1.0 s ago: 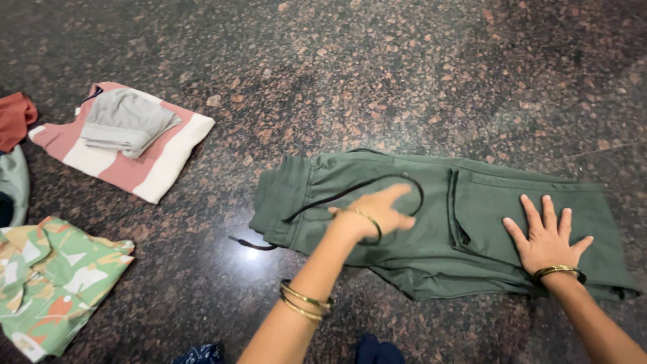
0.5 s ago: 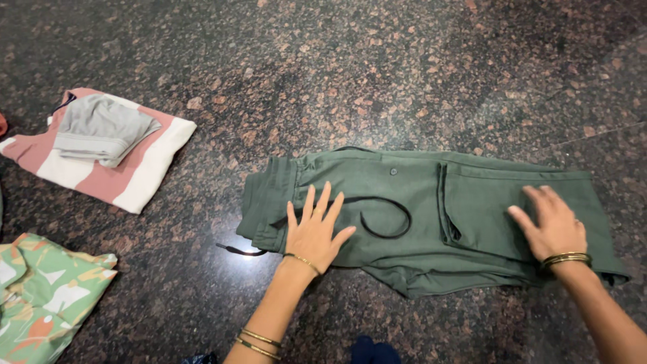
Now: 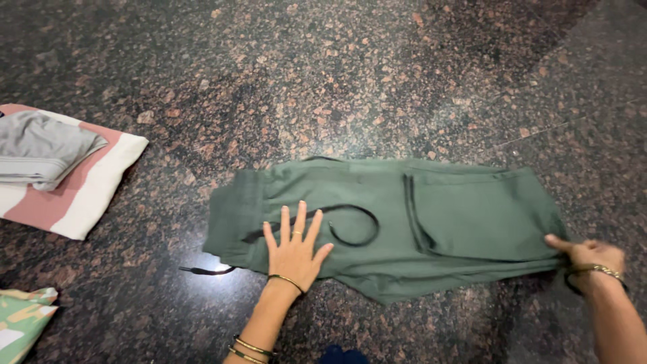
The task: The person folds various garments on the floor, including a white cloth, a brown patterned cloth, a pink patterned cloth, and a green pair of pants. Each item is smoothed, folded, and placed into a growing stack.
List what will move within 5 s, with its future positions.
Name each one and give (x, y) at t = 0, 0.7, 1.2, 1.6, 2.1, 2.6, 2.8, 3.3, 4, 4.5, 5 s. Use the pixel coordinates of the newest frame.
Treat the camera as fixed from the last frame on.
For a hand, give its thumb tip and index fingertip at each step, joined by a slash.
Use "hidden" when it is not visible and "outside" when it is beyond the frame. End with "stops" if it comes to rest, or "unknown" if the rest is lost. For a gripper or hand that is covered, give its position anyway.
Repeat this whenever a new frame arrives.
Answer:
dark green pants: (389, 224) (356, 225) (349, 229) (342, 233) (246, 229) (232, 219) (209, 206) stops
pink and white striped sweater: (56, 182) (56, 182) (56, 182) (56, 182) (56, 182) (56, 182) (56, 182) (66, 192) (65, 237) (204, 214) (233, 207)
folded grey underwear: (42, 149) (42, 149) (42, 149) (42, 149) (42, 149) (42, 149) (42, 149) (62, 176) (33, 199) (218, 182) (246, 187)
left hand: (333, 248)/(323, 214) (309, 214)/(294, 206) (289, 230)/(246, 224) (287, 234)/(251, 221) (208, 260)/(182, 265) (185, 236)/(143, 224) (122, 226)/(83, 252) (92, 216)/(94, 215) (12, 305)/(59, 248) (59, 222)/(118, 199) (144, 221)/(121, 226)
right hand: (553, 239)/(584, 250) (327, 260)/(333, 235) (400, 251)/(417, 223) (392, 253)/(407, 223) (297, 254)/(293, 224) (251, 290)/(239, 243) (248, 270)/(237, 231) (193, 233)/(202, 230) (61, 199)/(79, 180) (255, 184)/(259, 169) (284, 182)/(297, 155)

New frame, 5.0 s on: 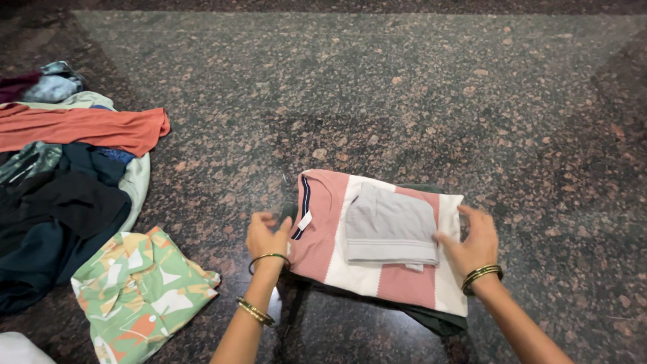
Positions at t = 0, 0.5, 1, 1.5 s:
dark green pants: (389, 303) (395, 318) (240, 290) (316, 203)
pink and white striped sweater: (376, 243) (383, 254) (270, 215) (253, 194)
folded grey underwear: (391, 226) (390, 240) (302, 197) (363, 184)
left hand: (293, 224)/(273, 221) (327, 266)/(303, 262) (256, 180)/(231, 153) (306, 247)/(294, 213)
right hand: (436, 237)/(458, 215) (403, 250)/(412, 228) (316, 202)/(327, 194) (369, 209)/(386, 201)

